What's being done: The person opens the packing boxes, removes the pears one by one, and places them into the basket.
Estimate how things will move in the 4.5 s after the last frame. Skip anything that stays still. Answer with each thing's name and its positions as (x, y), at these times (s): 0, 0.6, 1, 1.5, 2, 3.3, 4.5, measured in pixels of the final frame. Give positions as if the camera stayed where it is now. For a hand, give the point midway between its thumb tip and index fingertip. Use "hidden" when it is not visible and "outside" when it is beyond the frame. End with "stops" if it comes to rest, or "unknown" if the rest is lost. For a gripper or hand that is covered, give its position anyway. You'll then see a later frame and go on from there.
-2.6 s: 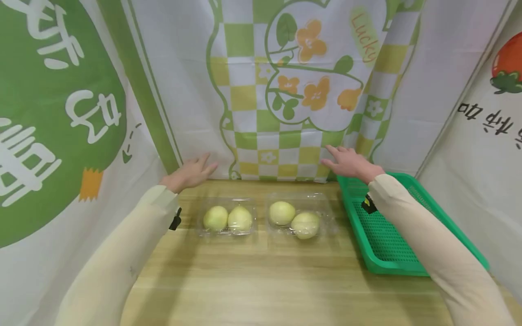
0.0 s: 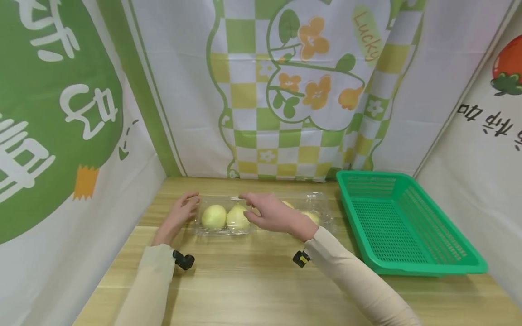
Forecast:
left hand: (193, 194) (195, 198) (195, 200) (195, 201) (194, 205) (195, 208) (194, 212)
right hand: (235, 204) (230, 225) (223, 227) (222, 231) stops

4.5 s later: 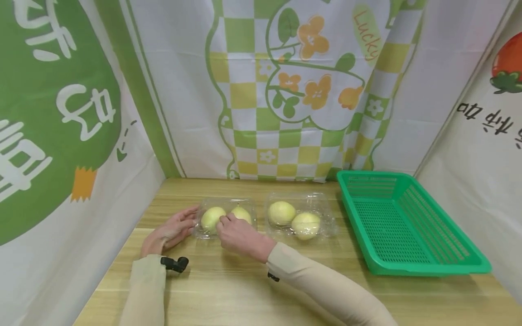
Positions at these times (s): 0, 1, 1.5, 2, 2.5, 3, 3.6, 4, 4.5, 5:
right hand: (219, 231) (216, 228) (217, 227) (219, 230) (220, 230) (216, 231) (217, 229) (211, 223) (213, 224) (223, 223)

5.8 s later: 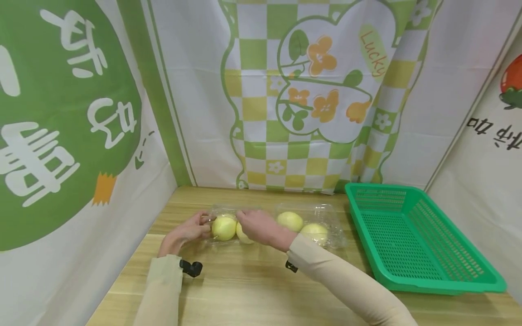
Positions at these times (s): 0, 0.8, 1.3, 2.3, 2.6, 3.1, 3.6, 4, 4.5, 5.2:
left hand: (206, 220) (207, 222) (208, 222) (207, 222) (208, 220) (210, 215) stops
right hand: (238, 219) (242, 195) (245, 188) (257, 181) (254, 182) (241, 190) (230, 211) (220, 225) (219, 231) (214, 231)

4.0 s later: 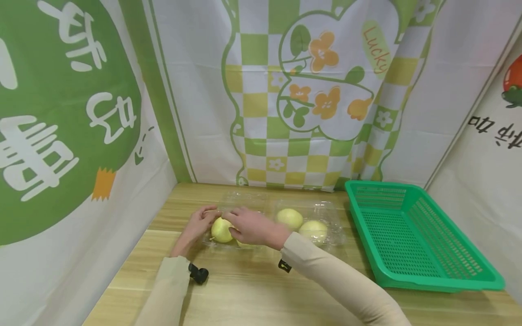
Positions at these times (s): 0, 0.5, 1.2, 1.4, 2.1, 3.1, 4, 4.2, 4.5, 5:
yellow pear: (223, 229) (223, 230) (223, 230) (223, 229) (223, 230) (233, 209) (249, 179) (258, 176) (275, 170) (312, 163)
right hand: (220, 221) (219, 227) (214, 227) (213, 227) (211, 228) (220, 210) (236, 180) (242, 177) (259, 170) (293, 163)

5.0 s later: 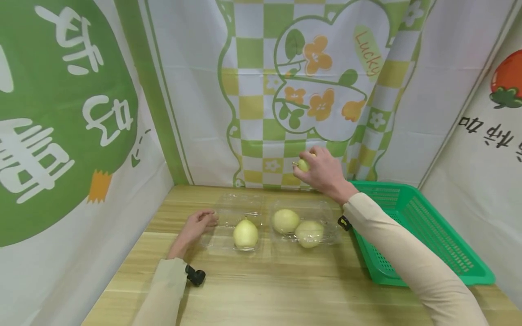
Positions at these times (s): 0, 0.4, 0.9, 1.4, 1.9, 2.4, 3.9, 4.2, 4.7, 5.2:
yellow pear: (308, 164) (331, 166) (353, 178) (365, 190) (379, 202) (383, 208) stops
right hand: (289, 164) (313, 167) (335, 179) (348, 191) (360, 202) (365, 206) (365, 193) (358, 188) (344, 183) (327, 184)

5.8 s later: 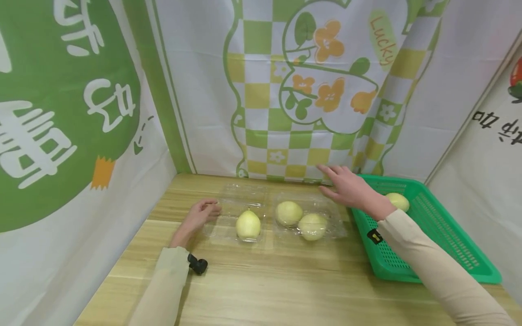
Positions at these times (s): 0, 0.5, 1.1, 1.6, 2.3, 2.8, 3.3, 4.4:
right hand: (310, 178) (298, 182) (279, 187) (261, 193) (231, 207) (228, 213) stops

